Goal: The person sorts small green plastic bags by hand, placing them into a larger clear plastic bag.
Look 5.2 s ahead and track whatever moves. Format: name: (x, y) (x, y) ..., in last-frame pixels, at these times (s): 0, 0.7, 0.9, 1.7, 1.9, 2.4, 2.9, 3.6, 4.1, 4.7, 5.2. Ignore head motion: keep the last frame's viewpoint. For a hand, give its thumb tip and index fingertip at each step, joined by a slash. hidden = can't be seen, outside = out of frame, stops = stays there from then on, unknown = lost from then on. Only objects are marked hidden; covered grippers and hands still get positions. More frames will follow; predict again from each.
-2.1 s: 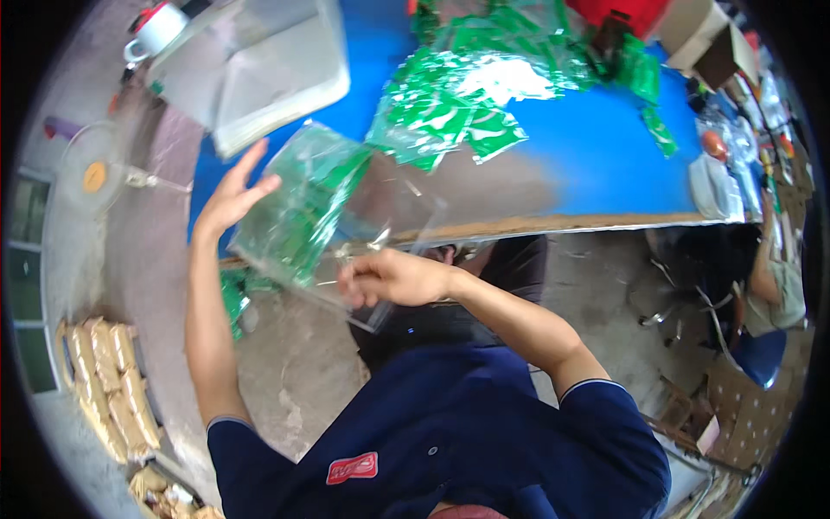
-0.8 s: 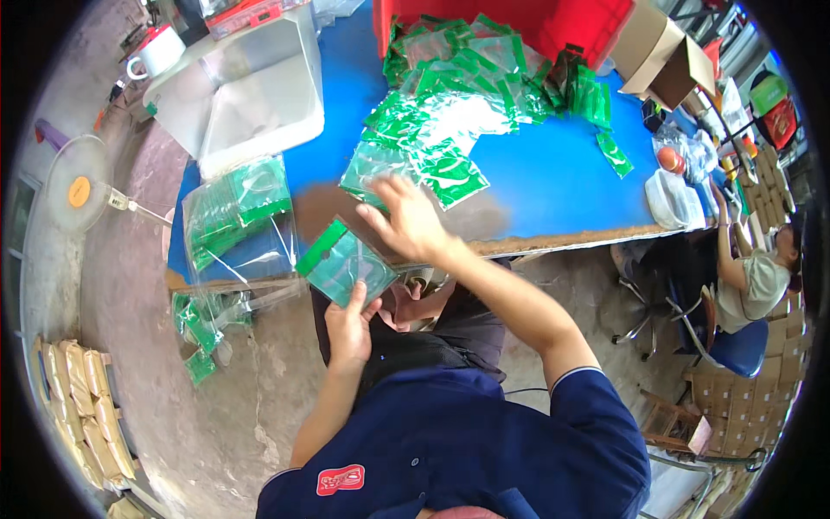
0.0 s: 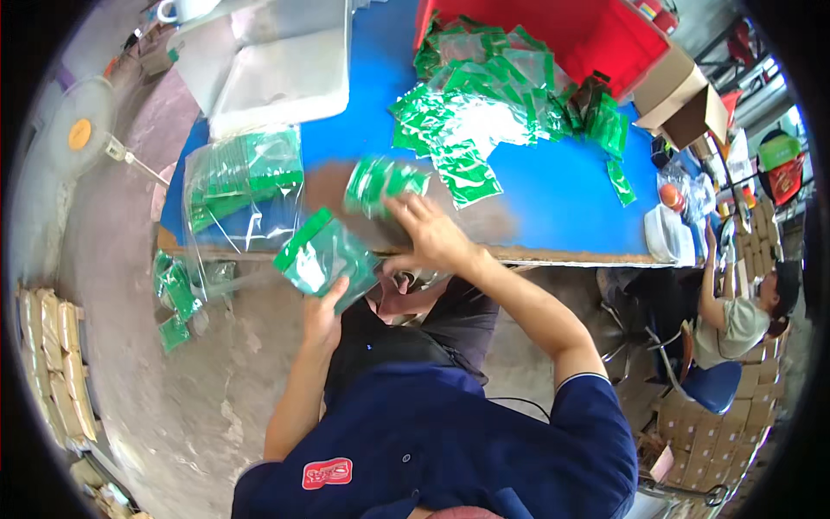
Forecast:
stack of small green bags: (327, 259) (365, 261) (362, 261) (332, 284) (330, 261) (317, 291) (357, 245) (337, 279) (339, 269) stops
loose pile of small green bags: (477, 104) (477, 104) (477, 104) (477, 104) (477, 104) (477, 104) (477, 104) (490, 91) (470, 137) (482, 128) (482, 128)
left hand: (347, 275)/(337, 256) (370, 295)/(376, 273) (373, 287)/(375, 268) (347, 310)/(347, 276) (338, 291)/(335, 267) (334, 319)/(322, 291) (362, 276)/(357, 247) (347, 300)/(337, 277) (347, 295)/(350, 271) (359, 297)/(357, 266) (346, 297)/(345, 267)
right hand: (391, 242)/(387, 195) (400, 253)/(400, 251) (430, 182)/(437, 169) (392, 239)/(395, 233) (376, 202)/(394, 187) (384, 239)/(380, 223) (419, 229)/(413, 217) (453, 107)/(483, 71) (439, 168)/(460, 141) (411, 264)/(418, 246) (391, 222)/(389, 199)

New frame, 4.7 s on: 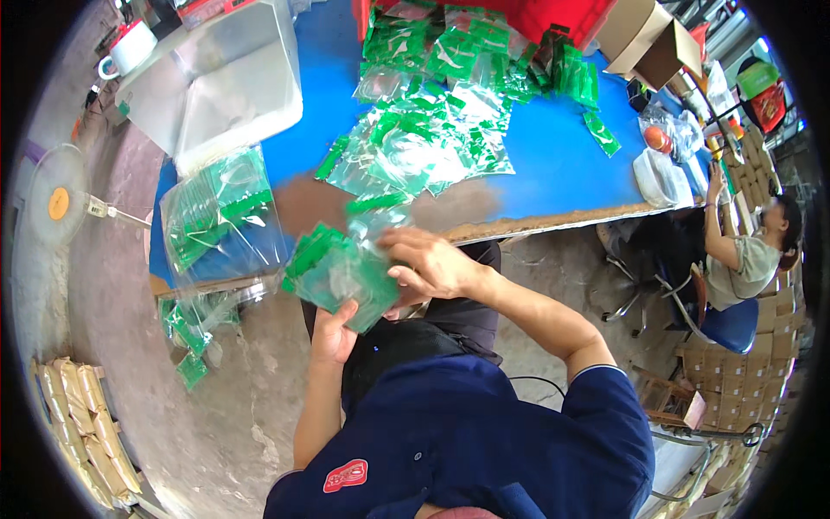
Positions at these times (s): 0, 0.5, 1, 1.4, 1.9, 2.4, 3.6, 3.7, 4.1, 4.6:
stack of small green bags: (340, 276) (335, 277) (333, 282) (344, 277) (392, 294) (323, 296) (337, 267) (335, 270) (337, 271) (321, 275)
left hand: (352, 302)/(346, 271) (340, 305)/(336, 274) (334, 307)/(336, 279) (351, 309)/(346, 279) (364, 311)/(370, 281) (317, 329)/(333, 288) (335, 305)/(338, 280) (332, 305)/(336, 279) (337, 312)/(336, 281) (318, 309)/(334, 285)
right hand: (395, 260)/(399, 240) (367, 221)/(362, 198) (403, 218)/(415, 193) (395, 171)/(397, 143) (380, 249)/(379, 236) (378, 238)/(373, 233) (400, 189)/(417, 165) (391, 232)/(398, 206) (382, 257)/(391, 230) (373, 259)/(367, 229)

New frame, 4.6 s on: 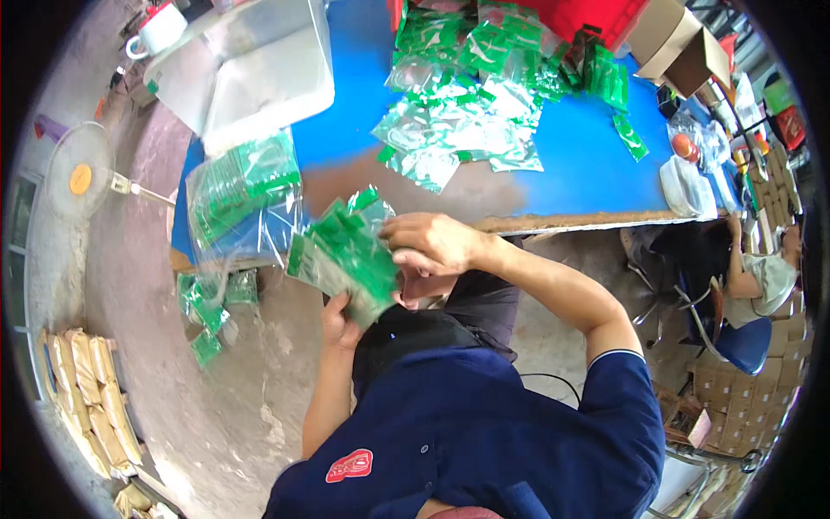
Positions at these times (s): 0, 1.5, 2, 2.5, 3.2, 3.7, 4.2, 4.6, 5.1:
stack of small green bags: (344, 259) (346, 252) (348, 207) (375, 177) (379, 179) (372, 177) (366, 230) (380, 285) (386, 194)
left hand: (339, 293)/(356, 271) (331, 298)/(348, 269) (367, 248)/(354, 218) (388, 213)/(342, 151) (372, 141)/(343, 88) (326, 205)/(349, 157) (371, 269)/(362, 214) (304, 266)/(347, 229) (245, 248)/(204, 217)
right hand: (396, 245)/(392, 216) (395, 232)/(392, 199) (381, 250)/(381, 135) (390, 219)/(403, 151) (388, 216)/(398, 158) (388, 218)/(393, 161) (406, 240)/(401, 226) (412, 287)/(382, 270) (399, 230)/(437, 149)

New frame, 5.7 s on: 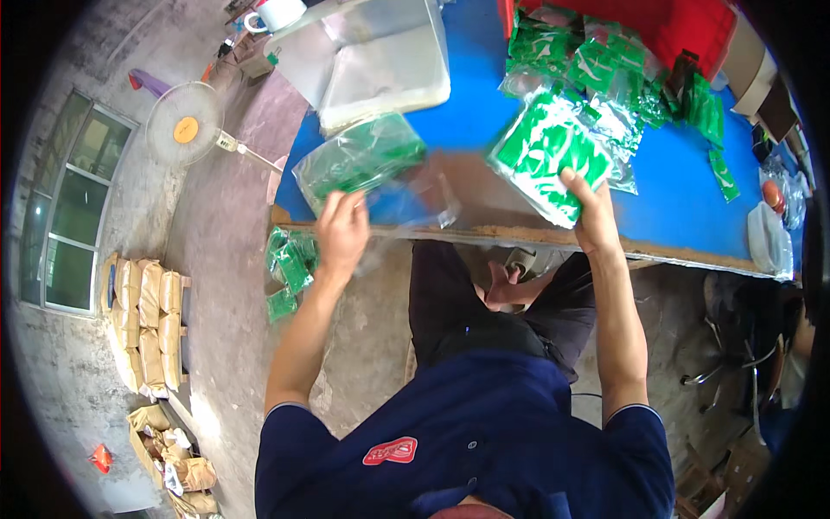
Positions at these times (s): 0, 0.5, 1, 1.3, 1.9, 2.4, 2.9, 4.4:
large clear plastic bag: (371, 173) (398, 174) (397, 171) (435, 183) (426, 195) (457, 194) stops
stack of small green bags: (550, 156) (462, 212) (461, 179) (431, 180) (426, 178) hidden hidden hidden
left hand: (360, 199)/(362, 189) (412, 187)/(411, 178) (417, 183)/(416, 177) (417, 170)/(416, 166) (351, 164)/(366, 159) (378, 163)/(393, 151) (411, 208)/(394, 155) (454, 204)/(465, 159)
right hand: (560, 173)/(572, 148) (472, 203)/(477, 180) (461, 179)/(455, 174) (430, 152)/(423, 154) (418, 156)/(453, 156) (459, 171)/(498, 141) (464, 212)/(486, 167) (560, 199)/(565, 183)

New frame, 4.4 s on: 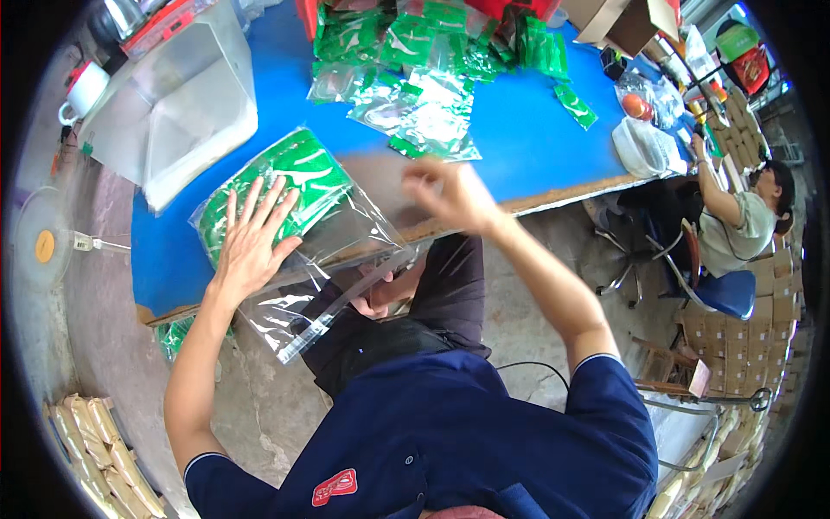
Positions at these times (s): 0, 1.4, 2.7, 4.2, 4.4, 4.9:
large clear plastic bag: (298, 227) (267, 234) (293, 224) (249, 202) (248, 183) (262, 223)
left hand: (297, 239)/(293, 189) (293, 347)/(282, 342) (220, 221)/(203, 207) (138, 203)/(148, 196) (138, 209)/(152, 204) (167, 255)/(186, 259)
right hand: (402, 196)/(404, 176) (283, 317)/(253, 297) (560, 303)/(564, 296) (339, 56)/(341, 63) (358, 62)/(360, 68) (354, 141)/(371, 166)

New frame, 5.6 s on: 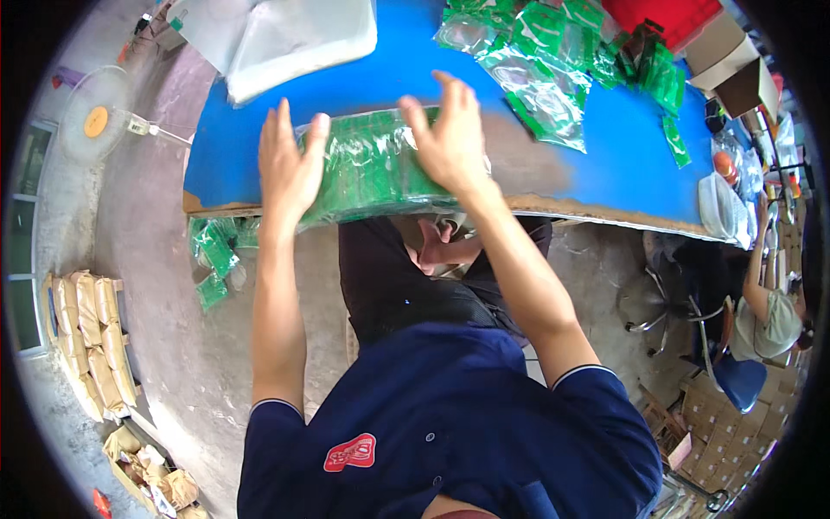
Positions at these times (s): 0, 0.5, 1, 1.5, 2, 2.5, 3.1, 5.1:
large clear plastic bag: (376, 166) (359, 241) (232, 244) (232, 244) (232, 244) (232, 244) (232, 244) hidden
stack of small green bags: hidden hidden hidden (425, 137) (375, 195) (369, 201) (364, 216) (341, 205)
loose pile of small green bags: (532, 58) (532, 58) (526, 57) (515, 20) (515, 20) (515, 20) (515, 20) (523, 49)
left hand: (310, 123)/(275, 113) (296, 249)/(319, 233) (227, 281)/(252, 271) (396, 217)/(415, 217) (373, 215)/(377, 208) (371, 221)/(374, 207) (365, 239)/(360, 218) (356, 216)/(340, 209)
right hand: (421, 103)/(457, 79) (360, 205)/(380, 154) (494, 106)/(517, 76) (438, 188)/(445, 154) (411, 138)/(428, 119) (440, 131)/(458, 128) (399, 175)/(404, 167) (510, 2)/outside

